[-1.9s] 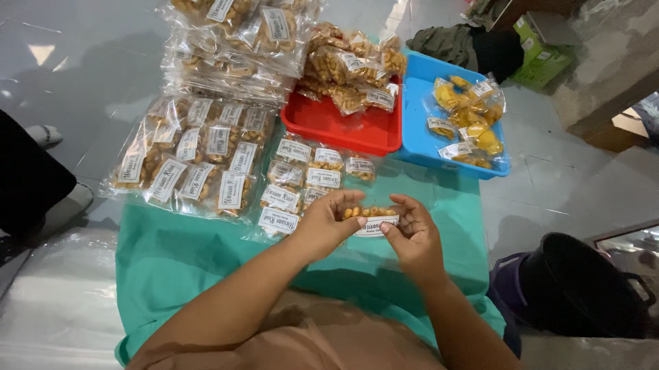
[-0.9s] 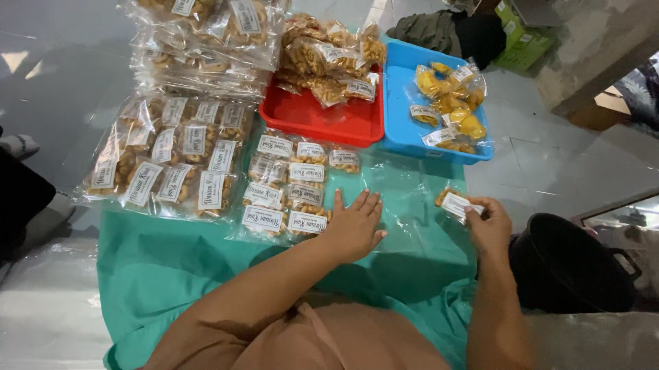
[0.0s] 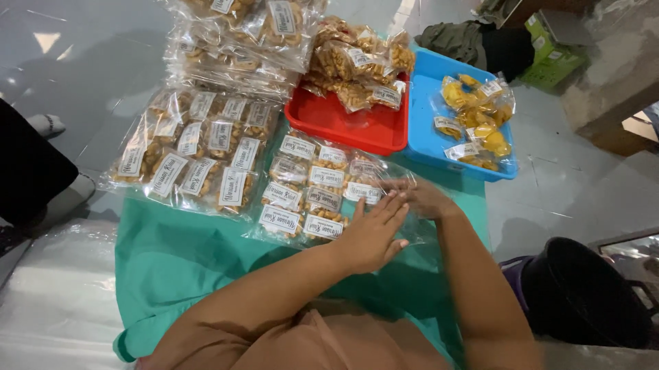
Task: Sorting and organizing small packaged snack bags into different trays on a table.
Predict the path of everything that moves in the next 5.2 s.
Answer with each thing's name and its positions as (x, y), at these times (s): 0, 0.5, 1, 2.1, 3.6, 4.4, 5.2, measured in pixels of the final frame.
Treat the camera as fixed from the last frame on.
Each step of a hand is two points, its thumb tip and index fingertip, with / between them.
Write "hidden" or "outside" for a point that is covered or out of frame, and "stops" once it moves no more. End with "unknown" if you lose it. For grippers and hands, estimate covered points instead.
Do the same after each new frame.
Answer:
small labeled snack packet: (353, 98) (353, 98) (353, 98) (353, 98) (350, 94) (348, 213) (483, 219)
left hand: (407, 241)/(406, 209) (373, 228)/(364, 198) (372, 229)/(363, 203) (347, 241)/(346, 214) (349, 243)/(349, 211) (341, 214)/(342, 196) (337, 218)/(336, 197)
right hand: (398, 194)/(381, 178) (390, 193)/(378, 182) (387, 191)/(371, 175) (387, 225)/(362, 216) (343, 122)/(346, 117) (400, 226)/(372, 216) (488, 230)/(503, 222)

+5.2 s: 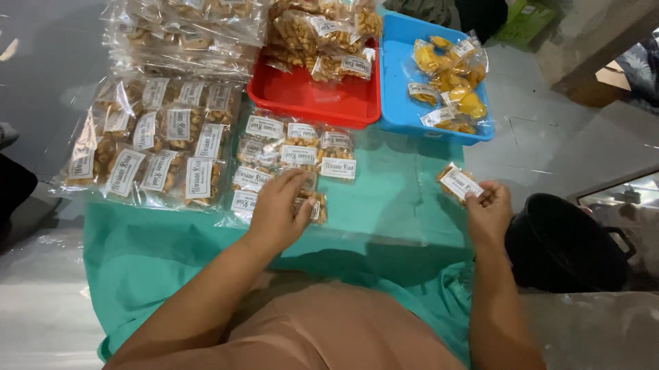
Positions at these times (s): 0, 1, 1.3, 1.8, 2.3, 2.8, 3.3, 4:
small labeled snack packet: (459, 184) (394, 185) (361, 184) (339, 179) stops
small labeled snack packet: (354, 66) (354, 66) (354, 66) (354, 66) (354, 66) (354, 66) (354, 74) (344, 197)
left hand: (312, 200)/(308, 178) (312, 213)/(307, 186) (313, 211)/(307, 188) (313, 215)/(310, 190) (333, 220)/(330, 190) (335, 221)/(335, 186) (339, 217)/(336, 178) (336, 214)/(327, 172)
right hand: (467, 194)/(481, 185) (412, 187)/(412, 173) (388, 182)/(378, 173) (368, 179)/(357, 170) (392, 172)/(383, 159) (381, 99)/(369, 92) (374, 99)/(370, 86) (392, 214)/(386, 214)

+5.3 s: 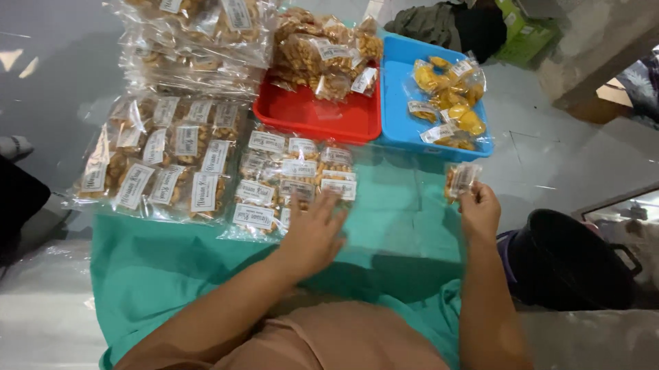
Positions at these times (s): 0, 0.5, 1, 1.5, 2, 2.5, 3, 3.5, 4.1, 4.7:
small labeled snack packet: (462, 180) (422, 198) (391, 204) (357, 207) (342, 218) stops
left hand: (342, 240)/(346, 212) (330, 229)/(322, 198) (330, 230)/(323, 198) (331, 230)/(323, 198) (330, 228)/(323, 199) (336, 233)/(340, 203) (341, 238)/(344, 209) (340, 237)/(345, 208) (334, 230)/(325, 197) (334, 231)/(329, 200)
right hand: (467, 193)/(468, 185) (430, 202)/(429, 192) (407, 202)/(395, 195) (378, 204)/(370, 191) (359, 211)/(354, 203) (372, 200)/(365, 189) (364, 190)/(349, 176) (372, 169)/(370, 143) (362, 201)/(360, 187) (354, 197)/(350, 186)

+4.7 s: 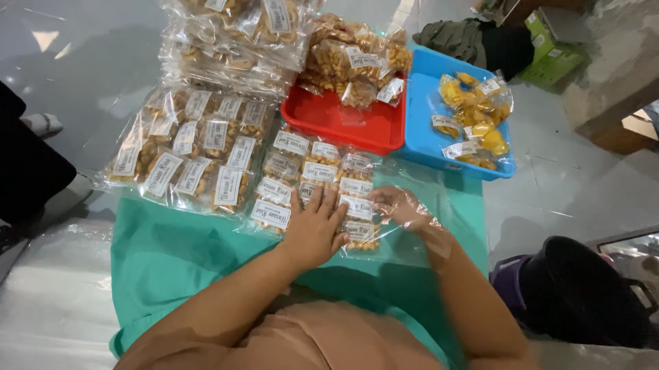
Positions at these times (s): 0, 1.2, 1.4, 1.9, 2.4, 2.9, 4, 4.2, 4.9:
left hand: (348, 237)/(345, 206) (351, 241)/(342, 206) (350, 241)/(343, 207) (350, 242)/(343, 208) (346, 243)/(354, 216) (354, 246)/(354, 216) (362, 258)/(372, 225) (363, 258)/(371, 227) (364, 249)/(365, 265)
right hand: (369, 205)/(367, 194) (381, 234)/(382, 223) (372, 234)/(373, 223) (385, 216)/(374, 198) (387, 196)/(379, 177) (427, 199)/(419, 181) (416, 231)/(428, 207) (471, 235)/(482, 237) (377, 164)/(377, 155)

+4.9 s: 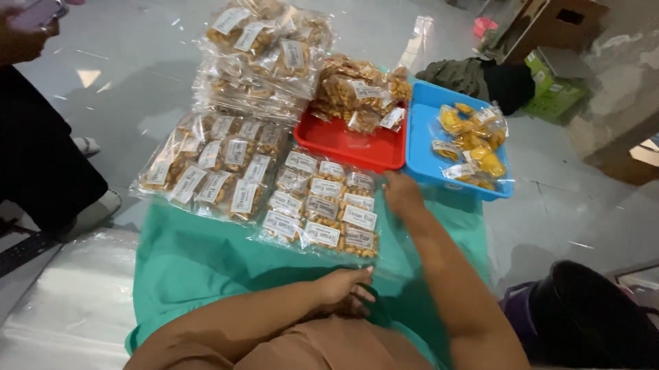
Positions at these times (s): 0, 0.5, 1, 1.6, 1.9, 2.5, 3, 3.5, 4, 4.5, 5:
small labeled snack packet: (358, 200) (371, 217) (394, 262) (382, 259) (381, 259) (381, 255) (386, 243) (397, 231) (379, 255) stops
small labeled snack packet: (359, 217) (368, 234) (379, 270) (364, 260) (364, 258) (362, 255) (368, 241) (380, 227) (360, 252) stops
small labeled snack packet: (359, 242) (365, 256) (358, 277) (335, 255) (335, 251) (335, 249) (340, 237) (350, 222) (333, 246) stops
large clear plastic bag: (338, 212) (342, 224) (377, 246) (370, 243) (369, 242) (369, 241) (369, 228) (375, 214) (365, 226) (368, 226) (372, 225)
left hand: (371, 265)/(373, 283) (375, 276)/(377, 289) (353, 280)/(353, 284) (335, 272)/(327, 259) (329, 274)/(327, 258) (313, 269)/(321, 246) (308, 253)/(321, 235) (323, 214)/(323, 217) (282, 261)/(292, 239) (313, 234)/(308, 242) (315, 223)/(311, 225)
right hand: (385, 187)/(385, 178) (399, 200)/(404, 209) (440, 277)/(436, 277) (421, 295)/(421, 285) (424, 294)/(436, 277) (426, 301)/(423, 284) (432, 287)/(433, 259) (441, 259)/(440, 254) (432, 302)/(431, 281) (424, 271)/(437, 249) (416, 257)/(411, 248)

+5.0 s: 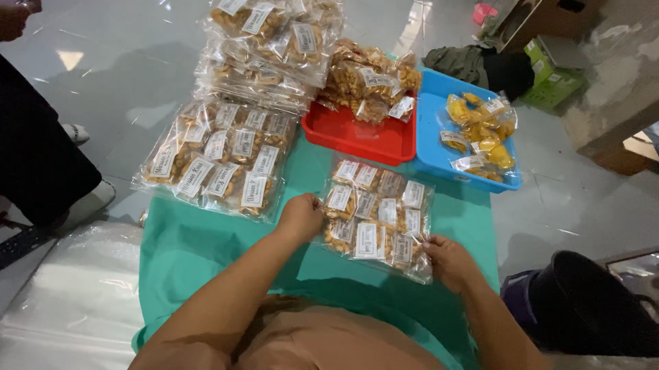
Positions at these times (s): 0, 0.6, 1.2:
small labeled snack packet: (383, 244) (274, 188) (219, 175)
small labeled snack packet: (366, 241) (248, 184) hidden
small labeled snack packet: (340, 233) (210, 178) hidden
large clear plastic bag: (377, 215) (267, 139) (223, 140)
left hand: (320, 213)/(315, 215) (179, 147)/(179, 139) (237, 149)/(225, 135)
right hand: (421, 247)/(416, 238) (339, 184)/(342, 161) (367, 205)/(364, 191)

